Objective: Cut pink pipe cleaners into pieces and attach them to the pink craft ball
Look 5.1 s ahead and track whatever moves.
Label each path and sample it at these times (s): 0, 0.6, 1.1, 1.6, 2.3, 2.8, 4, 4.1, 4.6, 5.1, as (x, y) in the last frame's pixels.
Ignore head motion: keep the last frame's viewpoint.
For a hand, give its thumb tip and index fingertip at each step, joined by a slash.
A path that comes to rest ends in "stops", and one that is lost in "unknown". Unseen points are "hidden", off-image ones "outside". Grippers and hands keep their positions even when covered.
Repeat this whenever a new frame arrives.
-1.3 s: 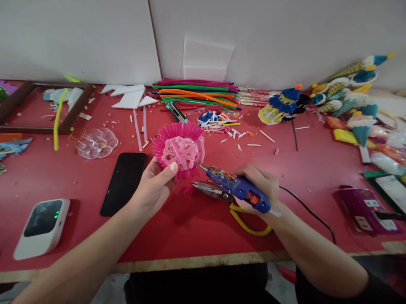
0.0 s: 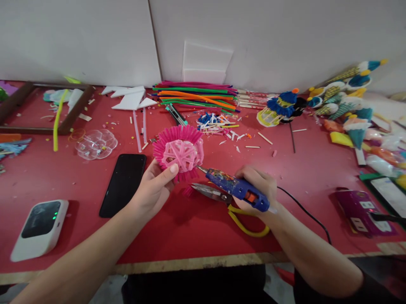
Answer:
right hand: (237, 190)/(239, 187) (231, 193)/(228, 182) (233, 192)/(229, 183) (234, 188)/(228, 178) (232, 189)/(226, 176) (234, 189)/(227, 177) (234, 190)/(226, 176) (233, 192)/(227, 177) (232, 191)/(228, 176) (231, 197)/(225, 183)

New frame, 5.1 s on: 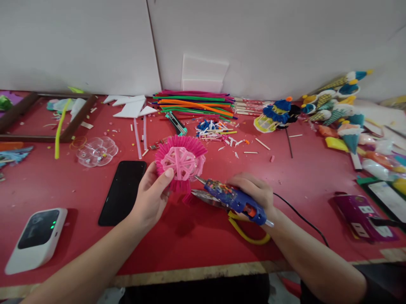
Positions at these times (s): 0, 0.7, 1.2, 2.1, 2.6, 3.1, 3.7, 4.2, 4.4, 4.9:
blue hot glue gun: (237, 200) (242, 196) (247, 193) (250, 188) (250, 187) (247, 191) (245, 192) (243, 195) stops
left hand: (174, 168)/(168, 163) (176, 169)/(171, 163) (178, 171)/(173, 162) (184, 176)/(178, 162) (181, 174)/(175, 161) (177, 171)/(173, 162) (177, 169)/(172, 163) (176, 167)/(170, 165) (176, 167)/(173, 161) (177, 168)/(170, 165)
right hand: (231, 204)/(225, 189) (234, 195)/(234, 191) (238, 194)/(241, 191) (241, 186)/(245, 188) (241, 184)/(247, 188) (240, 190)/(239, 185) (239, 192)/(240, 188) (237, 193)/(241, 192) (238, 193)/(240, 194) (237, 193)/(237, 191)

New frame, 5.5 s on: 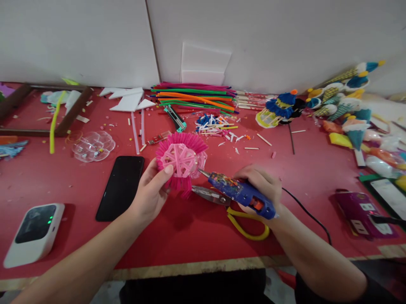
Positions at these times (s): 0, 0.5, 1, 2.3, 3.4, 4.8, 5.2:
pink fringed craft ball: (181, 160) (184, 163) (182, 162) (159, 140) (153, 139) (166, 144) (164, 143)
blue hot glue gun: (244, 194) (249, 187) (246, 190) (273, 183) (271, 188) stops
left hand: (175, 166)/(170, 161) (177, 167)/(174, 162) (176, 167)/(171, 158) (145, 142)/(147, 147) (147, 143)/(146, 146) (176, 165)/(159, 153) (175, 164)/(157, 153)
right hand: (237, 191)/(234, 185) (241, 183)/(238, 177) (238, 187)/(236, 179) (294, 181)/(272, 171) (186, 169)/(185, 171) (184, 162)/(196, 168) (183, 160)/(192, 166)

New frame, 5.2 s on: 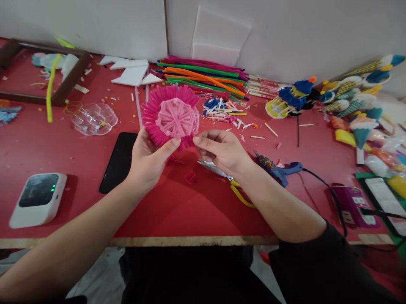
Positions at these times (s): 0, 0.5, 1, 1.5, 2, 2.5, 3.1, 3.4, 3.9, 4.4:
pink fringed craft ball: (172, 117) (164, 113) (161, 112) (169, 116) (168, 116) (170, 118) (174, 121) (167, 116) (161, 113) (156, 110)
short pink pipe cleaner piece: hidden hidden (196, 149) (205, 123) (200, 128) (196, 138) (197, 142) hidden hidden hidden
left hand: (182, 140)/(164, 128) (178, 136)/(158, 126) (174, 134)/(156, 125) (180, 140)/(162, 127) (179, 139)/(162, 126) (181, 141)/(163, 127) (181, 142)/(165, 129) (178, 137)/(160, 128) (173, 135)/(157, 126) (166, 131)/(149, 124)
right hand: (191, 137)/(198, 146) (188, 174)/(184, 179) (192, 151)/(199, 151) (206, 124)/(209, 128) (200, 130)/(203, 129) (197, 137)/(211, 132) (198, 142)/(210, 133) (200, 140)/(208, 143) (185, 171)/(180, 175) (189, 164)/(187, 167)

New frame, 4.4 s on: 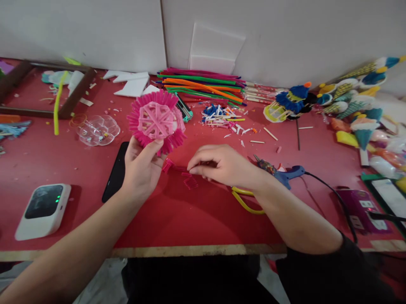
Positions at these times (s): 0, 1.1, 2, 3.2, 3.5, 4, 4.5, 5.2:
pink fringed craft ball: (157, 122) (166, 128) (169, 131) (170, 130) (170, 130) (170, 131) (175, 134) (152, 120)
short pink pipe cleaner piece: (185, 170) (199, 137) (195, 144) (195, 142) (198, 143) (199, 145) (199, 149) hidden
left hand: (166, 140)/(150, 135) (175, 146)/(158, 138) (178, 148)/(161, 138) (174, 148)/(160, 141) (174, 148)/(161, 139) (174, 150)/(159, 145) (177, 155)/(165, 144) (144, 137)/(138, 133)
right hand: (190, 172)/(188, 175) (200, 142)/(199, 140) (205, 147)/(195, 150) (204, 150)/(193, 147) (202, 145)/(200, 150) (200, 145)/(200, 152) (200, 149)/(206, 157) (174, 191)/(164, 172)

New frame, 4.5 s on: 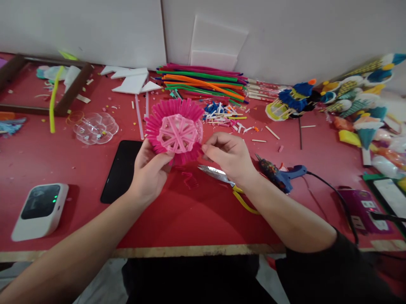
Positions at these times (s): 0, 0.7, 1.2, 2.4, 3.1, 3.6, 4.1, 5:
pink fringed craft ball: (175, 133) (151, 118) (153, 120) (159, 122) (173, 132) (175, 135) (179, 137) (183, 140)
short pink pipe cleaner piece: hidden hidden hidden (180, 166) (200, 146) (201, 149) (203, 150) (205, 151)
left hand: (178, 155)/(165, 143) (143, 135)/(137, 132) (143, 136)/(137, 131) (148, 139)/(144, 135) (163, 156)/(159, 138) (166, 158)/(162, 135) (168, 159)/(163, 140) (172, 159)/(168, 140)
right hand: (201, 149)/(207, 156) (174, 190)/(164, 172) (181, 182)/(169, 176) (189, 164)/(179, 169) (201, 149)/(202, 146) (201, 152)/(217, 140) (202, 155)/(215, 141) (206, 156)/(213, 141)

